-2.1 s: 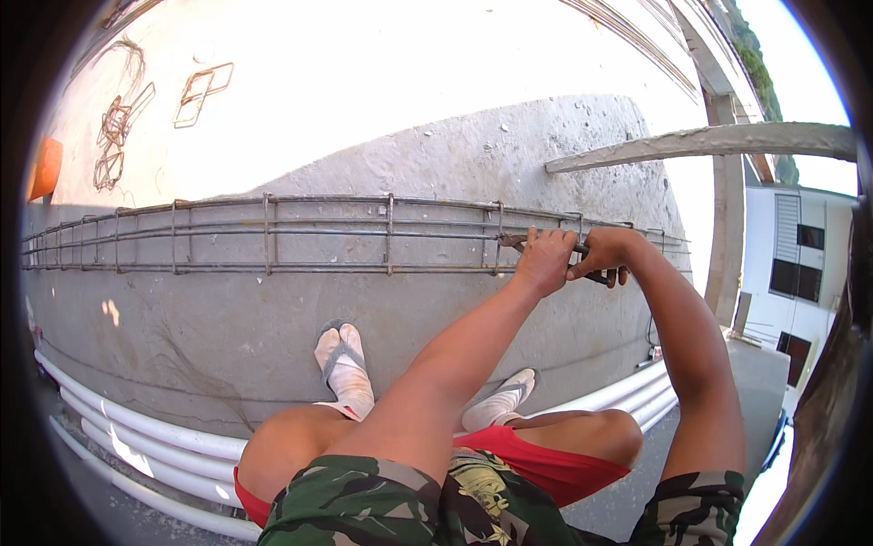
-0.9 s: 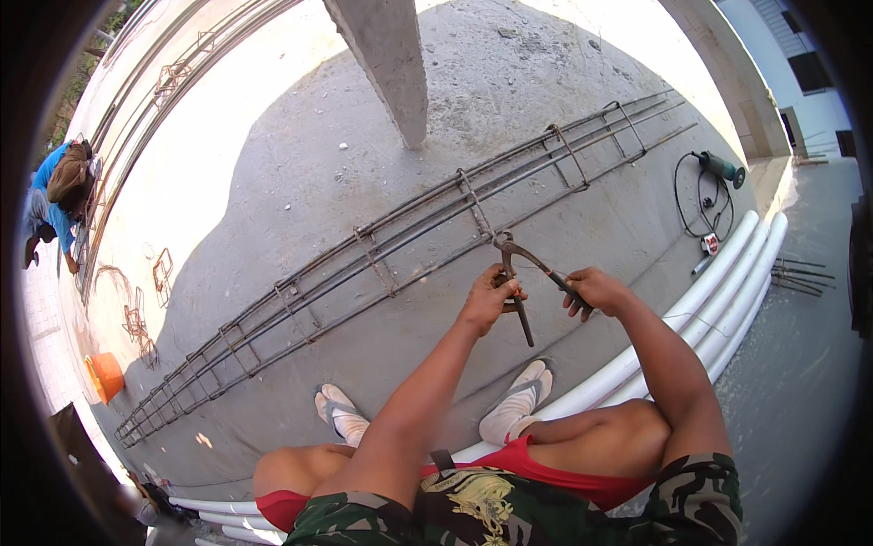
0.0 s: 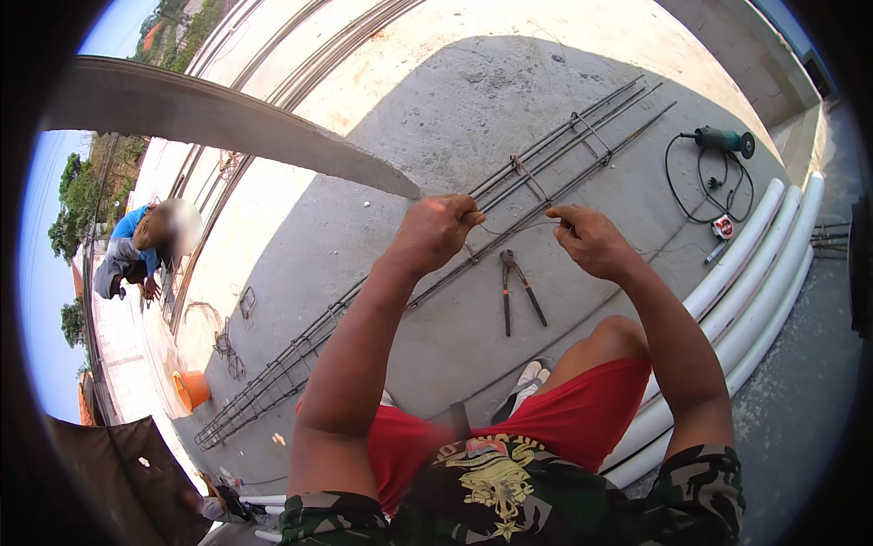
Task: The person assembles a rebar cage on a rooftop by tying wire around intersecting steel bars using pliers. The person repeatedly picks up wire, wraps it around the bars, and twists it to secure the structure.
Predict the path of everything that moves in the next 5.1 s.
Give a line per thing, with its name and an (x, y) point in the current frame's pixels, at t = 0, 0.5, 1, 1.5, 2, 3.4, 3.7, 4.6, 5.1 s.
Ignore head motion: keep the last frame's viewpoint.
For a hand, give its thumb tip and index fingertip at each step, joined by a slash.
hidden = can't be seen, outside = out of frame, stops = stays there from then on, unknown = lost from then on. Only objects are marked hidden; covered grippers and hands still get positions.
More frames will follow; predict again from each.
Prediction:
length of thin tie wire: (546, 221) (460, 220) (475, 241) (483, 237) (463, 243) (458, 247) (456, 249) (458, 241) (459, 242)
left hand: (480, 216)/(470, 216) (419, 189)/(420, 211) (445, 216)/(446, 215) (465, 230)/(469, 232) (452, 228)/(451, 227) (451, 260)/(451, 248) (454, 257)/(449, 249) (454, 237)/(456, 238) (453, 242)/(454, 240)
right hand: (554, 226)/(551, 222) (479, 227)/(476, 219) (504, 253)/(502, 252) (493, 241)/(489, 240) (474, 248)/(472, 246) (459, 246)/(465, 249) stops

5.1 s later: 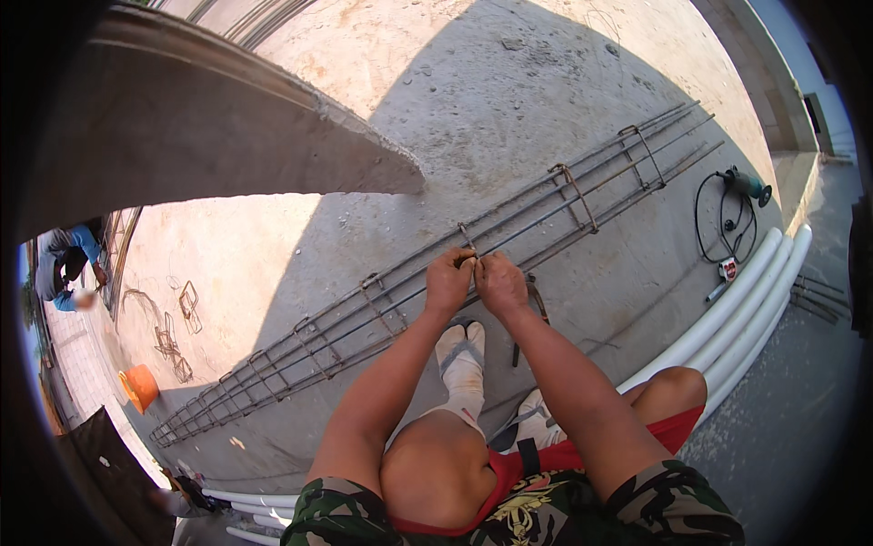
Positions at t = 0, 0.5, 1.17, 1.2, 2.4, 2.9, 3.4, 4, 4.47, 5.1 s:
steel tie-wire pliers: (528, 314) (528, 314) (528, 314) (528, 314) (528, 314) (528, 314) (535, 311) (569, 301) (531, 235) (532, 238)
length of thin tie wire: (476, 258) (472, 254) (479, 263) (478, 263) (484, 258) (596, 192) (592, 119) (601, 138) (594, 128) (582, 204)
left hand: (471, 259)/(470, 254) (463, 252)/(461, 248) (473, 268)/(472, 257) (471, 268)/(470, 256) (475, 269)/(467, 253) (482, 244)/(476, 244) (497, 219)/(491, 225) (489, 220)/(484, 222) (489, 218)/(486, 222) (492, 233)/(500, 220)
right hand: (479, 263)/(484, 269) (478, 263)/(484, 269) (480, 264)/(487, 269) (483, 265)/(490, 270) (486, 267)/(491, 274) (534, 299)/(538, 277) (527, 335)/(550, 311) (589, 321)/(571, 291) (539, 254)/(520, 229) (526, 254)/(535, 249)

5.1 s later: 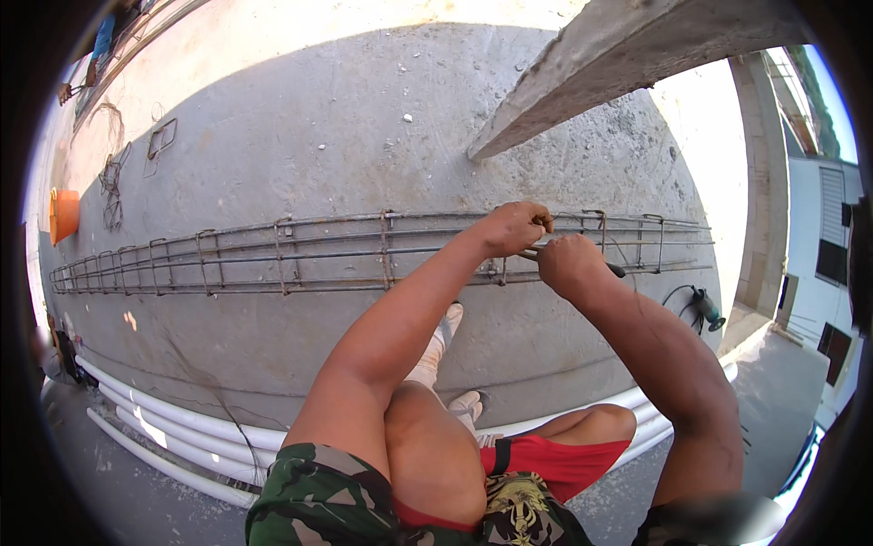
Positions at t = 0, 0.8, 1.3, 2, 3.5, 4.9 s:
steel tie-wire pliers: (562, 257) (562, 267) (551, 280) (570, 265) (572, 295) (542, 338)
length of thin tie wire: (621, 253) (632, 164) (690, 335) hidden (686, 349) (713, 307)
left hand: (538, 235)/(544, 228) (557, 268)/(561, 247) (551, 288)/(564, 262) (565, 276)/(581, 245) (567, 304)/(587, 283) (707, 247)/(691, 243)
right hand: (552, 266)/(557, 267) (568, 252)/(559, 218) (565, 305)/(575, 288) (596, 273)/(600, 263) (599, 297)/(587, 310) (712, 330)/(713, 322)

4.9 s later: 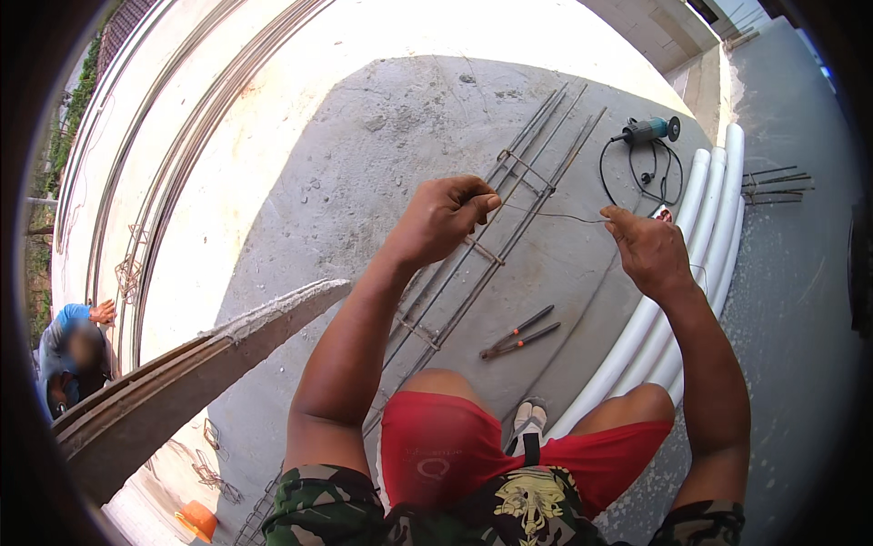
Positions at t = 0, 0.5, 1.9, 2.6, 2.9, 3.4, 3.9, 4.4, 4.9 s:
length of thin tie wire: (580, 218) (537, 200) (472, 247) (471, 247) (472, 250) (474, 247) (473, 248) (470, 252) (544, 256)
left hand: (499, 197)/(492, 203) (514, 182)/(512, 193) (462, 239)/(453, 244) (475, 264)/(471, 264) (475, 270)/(473, 269) (470, 255)/(465, 259) (474, 256)/(468, 261) (476, 273)/(469, 271) (473, 258)/(475, 262)
right hand: (609, 231)/(606, 217) (558, 212)/(551, 209) (485, 247)/(483, 249) (475, 249)/(482, 254) stops

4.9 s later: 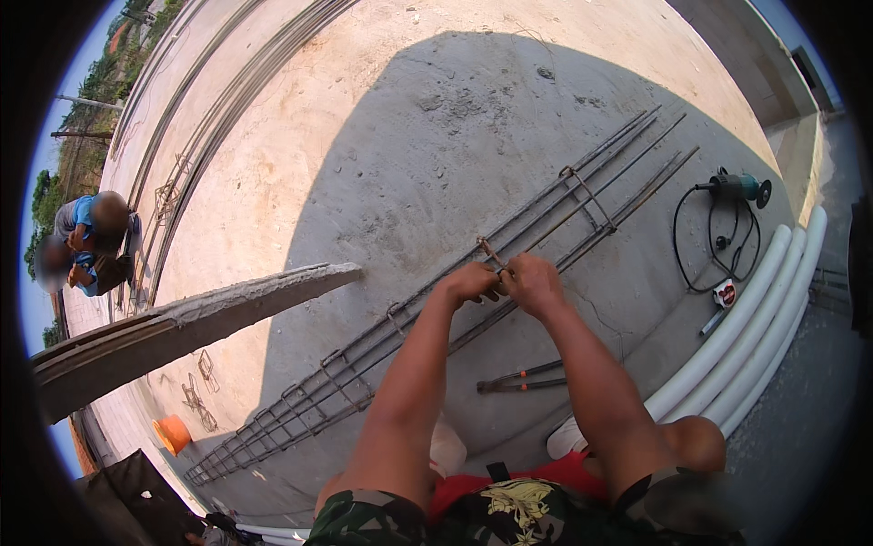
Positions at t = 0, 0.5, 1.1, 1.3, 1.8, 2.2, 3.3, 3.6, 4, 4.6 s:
steel tie-wire pliers: (522, 379) (522, 379) (522, 379) (522, 379) (522, 379) (522, 379) (522, 379) (525, 379) (551, 385) (552, 236)
length of thin tie wire: (580, 303) (585, 301) (581, 305) (580, 304) (506, 267) (611, 295) (499, 266) (541, 254) (538, 253) (552, 289)
left hand: (500, 282)/(502, 285) (493, 265)/(498, 258) (496, 261)/(497, 258) (494, 257)/(493, 257) (496, 260)/(492, 261) (496, 277)/(500, 266) (495, 273)/(499, 259) (494, 264)/(495, 256) (497, 275)/(492, 261) (557, 300)/(547, 275)
right hand: (507, 274)/(514, 276) (506, 274)/(514, 275) (507, 270)/(514, 270) (506, 270)/(514, 270) (506, 269)/(513, 272) (524, 266)/(527, 266) (501, 311)/(499, 299) (534, 388)/(532, 367) (567, 400)/(572, 384) (576, 243)/(576, 239)

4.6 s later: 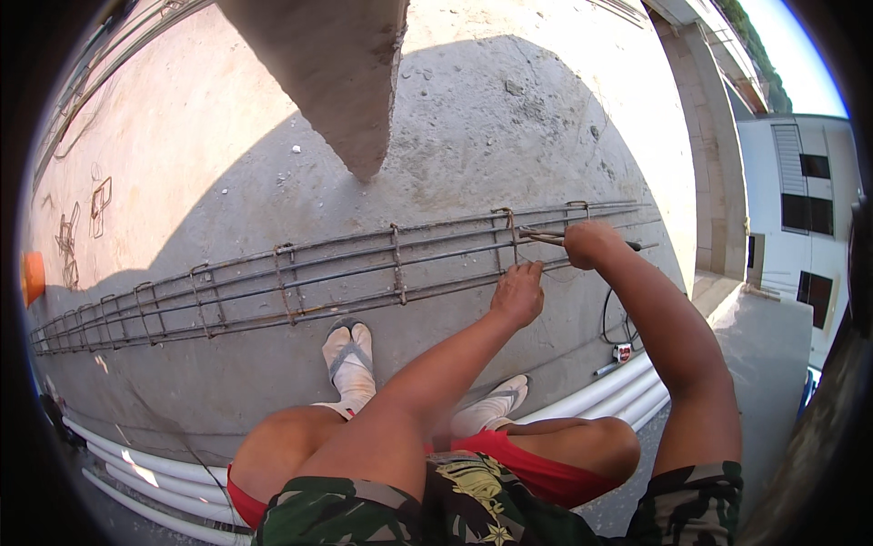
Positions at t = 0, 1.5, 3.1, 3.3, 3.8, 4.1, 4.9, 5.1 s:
steel tie-wire pliers: (566, 240) (566, 250) (557, 247) (554, 249) (576, 320) (529, 331) (549, 345) (549, 345)
length of thin tie wire: (537, 280) hidden hidden (594, 171) hidden hidden (586, 295) (602, 315)
left hand: (538, 289)/(537, 267) (552, 251)/(549, 235) (554, 267)/(551, 238) (548, 256)/(546, 232) (562, 325)/(566, 308) (530, 301)/(522, 302) (574, 310)/(566, 305) (592, 331)/(581, 324)
right hand: (580, 254)/(575, 252) (561, 262)/(569, 234) (570, 262)/(586, 257) (564, 251)/(581, 238) (583, 333)/(583, 333) (550, 350)/(543, 334) (654, 315)/(651, 310) (625, 329)/(623, 323)

